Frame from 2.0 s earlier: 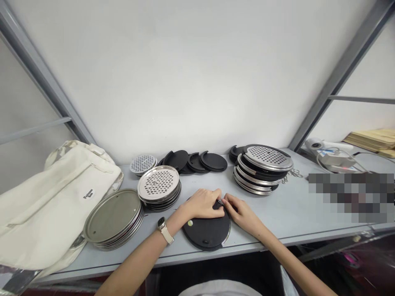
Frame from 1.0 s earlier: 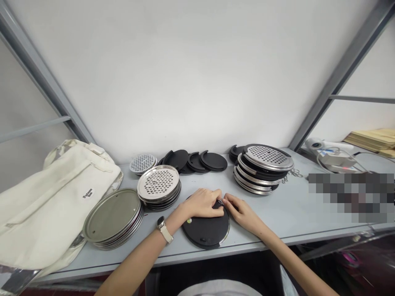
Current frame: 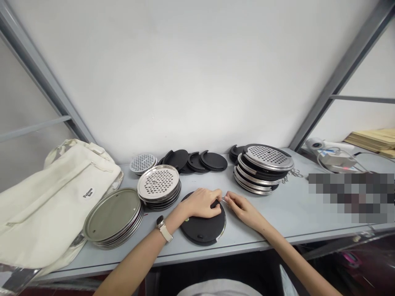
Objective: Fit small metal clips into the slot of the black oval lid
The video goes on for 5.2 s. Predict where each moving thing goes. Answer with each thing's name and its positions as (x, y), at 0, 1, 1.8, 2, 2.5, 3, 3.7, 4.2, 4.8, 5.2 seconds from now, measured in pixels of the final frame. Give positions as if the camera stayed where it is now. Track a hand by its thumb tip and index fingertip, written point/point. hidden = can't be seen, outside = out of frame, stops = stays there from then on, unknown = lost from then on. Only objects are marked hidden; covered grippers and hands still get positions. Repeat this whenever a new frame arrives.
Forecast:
left hand: (217, 206)/(220, 202) (221, 210)/(223, 201) (223, 209)/(221, 199) (223, 208)/(220, 201) (223, 208)/(219, 203) (222, 211)/(219, 203) (220, 206)/(221, 198) (224, 212)/(223, 201) stops
right hand: (226, 198)/(232, 207) (222, 200)/(221, 208) (223, 200)/(228, 211) (223, 201)/(227, 211) (223, 201)/(230, 212) (223, 201)/(229, 211) (226, 197)/(233, 207) (223, 201)/(227, 209) stops

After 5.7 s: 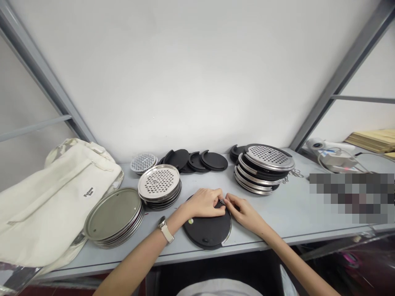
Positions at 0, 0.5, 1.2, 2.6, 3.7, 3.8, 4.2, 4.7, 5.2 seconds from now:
right hand: (224, 200)/(230, 210) (227, 197)/(233, 207) (224, 200)/(222, 207) (224, 201)/(227, 211) (224, 201)/(227, 211) (224, 201)/(227, 210) (224, 201)/(227, 211) (224, 201)/(229, 211) (224, 201)/(230, 211)

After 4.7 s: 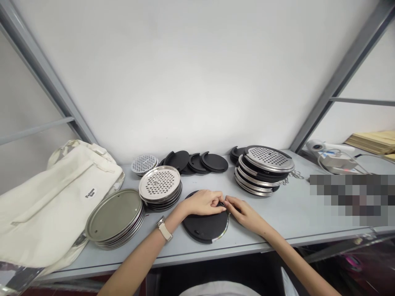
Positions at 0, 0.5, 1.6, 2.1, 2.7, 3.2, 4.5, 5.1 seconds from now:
left hand: (225, 211)/(219, 207) (224, 211)/(219, 206) (220, 210)/(226, 199) (223, 209)/(225, 196) (224, 206)/(227, 192) (225, 207)/(227, 194) stops

